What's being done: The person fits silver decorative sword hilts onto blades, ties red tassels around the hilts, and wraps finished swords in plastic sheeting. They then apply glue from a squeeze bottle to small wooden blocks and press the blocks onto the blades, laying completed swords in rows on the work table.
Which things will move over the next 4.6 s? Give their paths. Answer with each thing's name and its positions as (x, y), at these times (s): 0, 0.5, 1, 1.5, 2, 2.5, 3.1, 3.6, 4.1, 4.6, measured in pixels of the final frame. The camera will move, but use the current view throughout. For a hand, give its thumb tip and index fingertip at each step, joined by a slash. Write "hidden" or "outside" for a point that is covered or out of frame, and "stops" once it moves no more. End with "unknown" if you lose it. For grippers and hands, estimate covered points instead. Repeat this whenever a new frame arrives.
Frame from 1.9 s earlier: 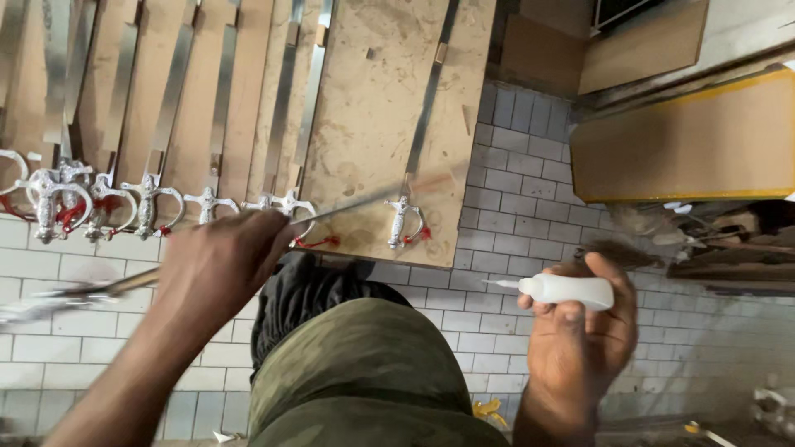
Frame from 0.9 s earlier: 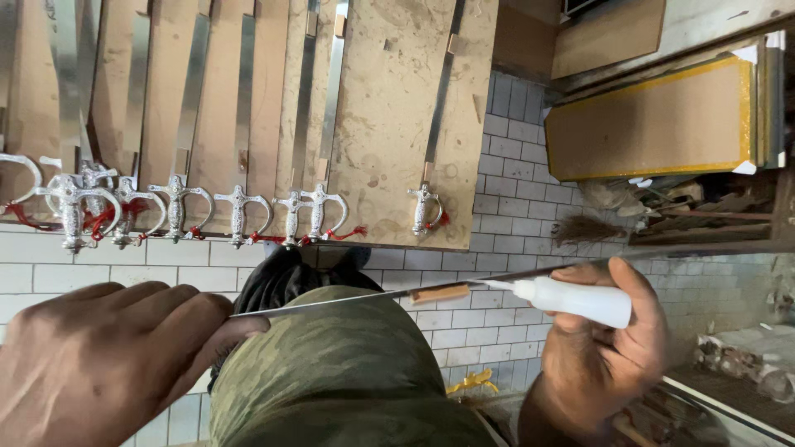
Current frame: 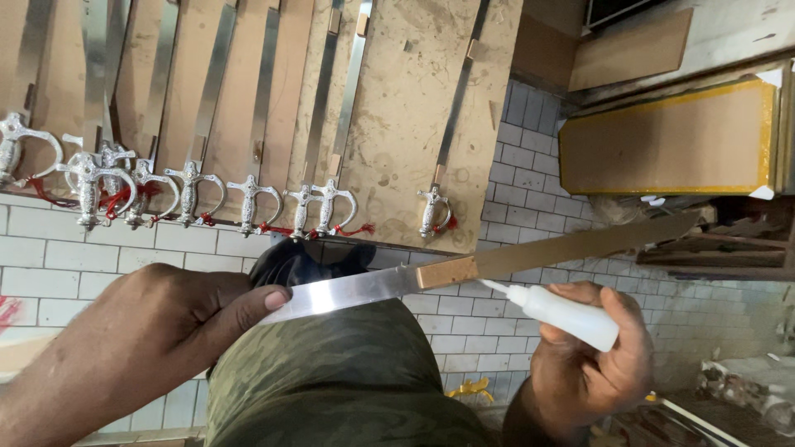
white glue squeeze bottle: (565, 317) (563, 311) (546, 269) (554, 285) (460, 308) (449, 292) (459, 289) (480, 261) (575, 261) (594, 274)
silver-hilted sword with red tassel: (325, 296) (332, 281) (366, 157) (446, 206) (439, 193) (458, 208) (472, 135) (476, 144) (431, 92) (424, 92)
left hand: (261, 308)/(218, 349) (266, 294)/(229, 331) (370, 161)/(386, 156) (310, 398)/(318, 375) (304, 387)/(326, 327) (306, 376)/(336, 312) (303, 342)/(366, 249) (327, 332)/(377, 245) (417, 194)/(412, 170) (349, 123)/(336, 107)
right hand: (550, 322)/(607, 294) (550, 314)/(610, 291) (563, 294)/(576, 249) (570, 308)/(572, 262) (459, 336)/(488, 255) (436, 305)/(475, 246) (453, 314)/(494, 235) (465, 275)/(517, 210) (590, 271)/(602, 236) (607, 281)/(610, 250)

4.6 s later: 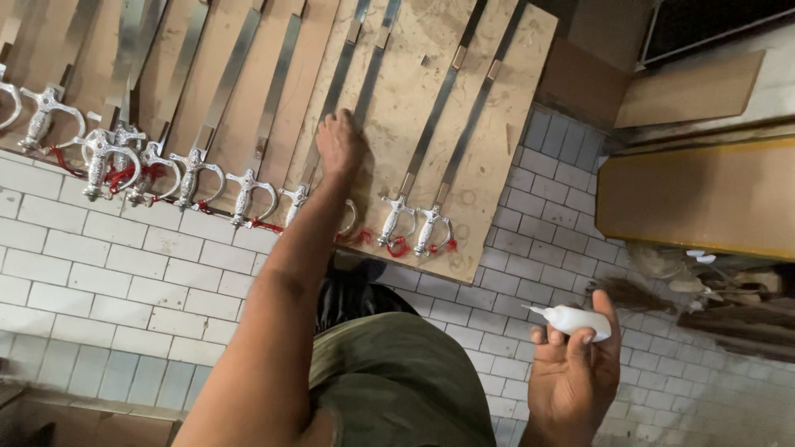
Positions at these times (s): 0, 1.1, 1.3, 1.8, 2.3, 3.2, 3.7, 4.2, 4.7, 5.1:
white glue squeeze bottle: (576, 322) (428, 266) (406, 261) (437, 262) (408, 276) (476, 257) (455, 284) (374, 289) (391, 283) (418, 294)
silver-hilted sword with red tassel: (366, 93) (114, 246) (102, 245) (101, 235) (151, 250) (233, 130) (332, 125) (330, 194) (334, 191) (372, 120)
left hand: (358, 131)/(347, 114) (84, 292)/(89, 255) (69, 299)/(78, 254) (82, 275)/(85, 242) (126, 297)/(131, 258) (240, 180)/(264, 138) (243, 340)/(279, 288) (193, 360)/(245, 292) (187, 356)/(238, 290) (200, 351)/(272, 278)
right hand: (588, 332)/(600, 297) (416, 292)/(473, 232) (389, 289)/(453, 228) (421, 279)/(490, 229) (398, 300)/(454, 248) (479, 280)/(509, 239) (459, 314)/(492, 247) (366, 316)/(410, 240) (378, 296)/(433, 234) (415, 323)/(470, 248)

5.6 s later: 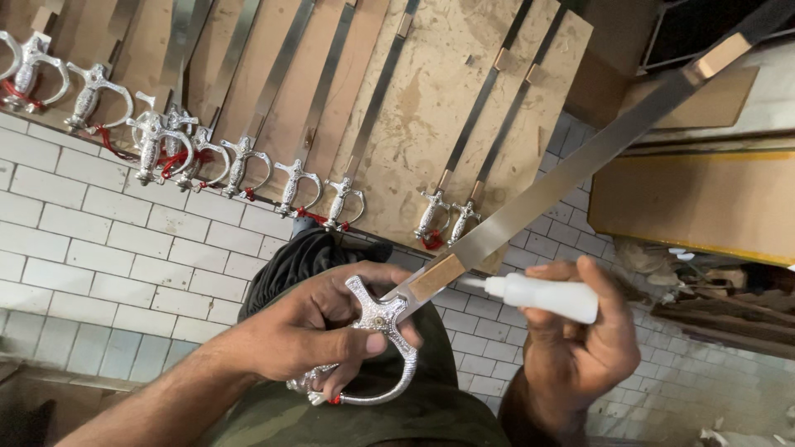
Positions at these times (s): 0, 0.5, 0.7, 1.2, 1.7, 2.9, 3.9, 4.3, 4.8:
white glue squeeze bottle: (544, 296) (587, 304) (609, 312) (628, 303) (624, 321) (574, 284) (586, 295) (540, 295) (532, 330)
silver-hilted sword with red tassel: (571, 171) (636, 189) (640, 187) (462, 104) (446, 94) stops
silver-hilted sword with red tassel: (380, 87) (380, 87) (380, 87) (380, 87) (382, 88) (277, 237) (281, 253) (298, 268) (293, 267)
left hand: (374, 343)/(410, 280) (411, 361)/(440, 302) (431, 357)/(456, 300) (418, 199)/(413, 180) (376, 129)/(361, 114) (234, 249)/(223, 239) (239, 287)/(235, 231) (263, 300)/(254, 246) (279, 301)/(273, 244)
right hand: (536, 311)/(584, 264) (582, 317)/(632, 279) (603, 323)/(647, 287) (639, 316)/(651, 284) (635, 333)/(644, 306) (572, 308)/(625, 258) (581, 321)/(638, 274) (533, 315)/(580, 278) (499, 323)/(571, 312)

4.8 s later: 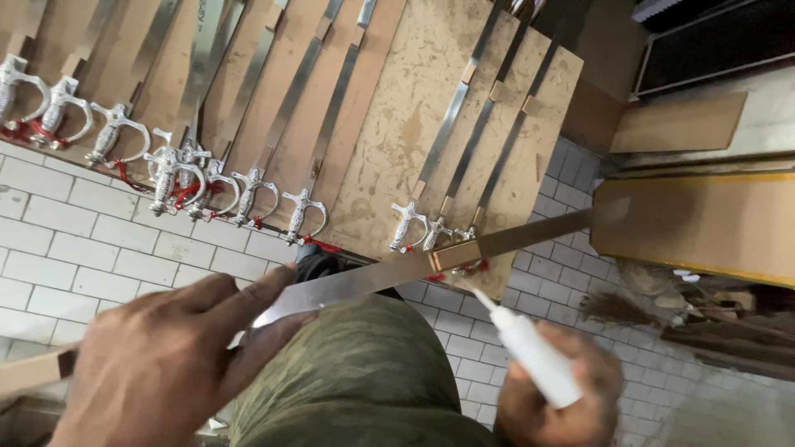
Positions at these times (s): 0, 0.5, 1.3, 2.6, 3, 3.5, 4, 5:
white glue squeeze bottle: (537, 356) (464, 335) (567, 318) (537, 337) (562, 332) (570, 349) (557, 344) (504, 402)
silver-hilted sword with red tassel: (304, 297) (315, 294) (340, 171) (562, 270) (561, 274) (564, 207) (579, 217) (504, 186)
left hand: (290, 330)/(284, 274) (308, 324)/(299, 269) (315, 206)/(328, 180) (408, 396)/(441, 341) (396, 402)/(419, 362) (398, 381)/(423, 374) (410, 378)/(431, 379) (452, 367)/(457, 321)
right hand: (504, 349)/(574, 338) (448, 344)/(456, 350) (564, 333)/(596, 314) (544, 360)/(571, 293) (560, 347)/(608, 288) (581, 379)/(616, 305) (556, 361)/(604, 309) (488, 419)/(506, 434)

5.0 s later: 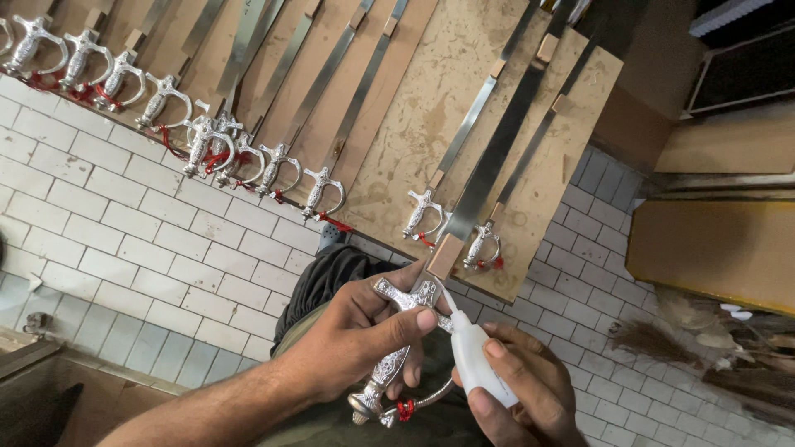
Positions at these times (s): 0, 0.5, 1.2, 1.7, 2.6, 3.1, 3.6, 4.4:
white glue squeeze bottle: (479, 361) (530, 366) (587, 340) (509, 257) (445, 216) (451, 227) (443, 231) (510, 272)
silver-hilted sword with red tassel: (499, 143) (523, 148) (426, 100) stops
silver-hilted sword with red tassel: (361, 93) (361, 93) (361, 93) (367, 79) (374, 86) (363, 114) (374, 90) (388, 109)
left hand: (428, 317)/(446, 285) (454, 313)/(469, 301) (379, 176)/(364, 166) (327, 188)/(313, 171) (236, 184)/(254, 169) (247, 178)/(277, 165) (320, 168)/(333, 174) (350, 154)/(344, 152)
right hand: (463, 382)/(473, 385) (522, 383)/(546, 374) (579, 345)/(621, 344) (511, 279)/(537, 257) (451, 239)/(497, 189) (449, 253)/(514, 211) (452, 245)/(480, 218) (519, 281)/(536, 256)

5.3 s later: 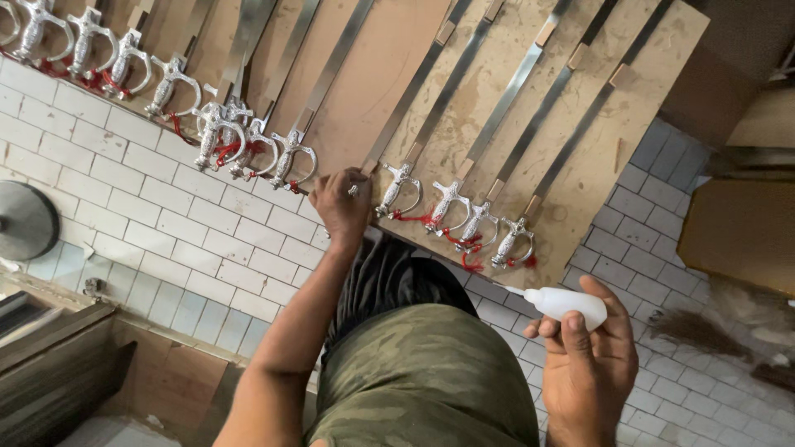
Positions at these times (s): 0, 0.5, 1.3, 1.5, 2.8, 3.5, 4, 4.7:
white glue squeeze bottle: (566, 305) (573, 304) (429, 133) (397, 105) (366, 79) stops
silver-hilted sword with red tassel: (406, 99) (406, 98) (394, 109) (376, 121) (381, 109) (386, 107) stops
small wooden block: (369, 166) (368, 165) (352, 176) (335, 170) (332, 178) (336, 177) (337, 178) hidden
left hand: (368, 180)/(360, 180) (370, 179)/(363, 178) (351, 198)/(339, 184) (333, 196)/(322, 181) (334, 187)/(321, 182) (335, 184)/(325, 185) (330, 184)/(321, 180) (323, 181)/(308, 178)
right hand: (575, 316)/(587, 282) (582, 312)/(594, 282) (427, 138)/(440, 109) (387, 111)/(395, 87) (347, 173)/(330, 167) (340, 168)/(340, 150) (343, 168)/(342, 148) (360, 141)/(369, 124)

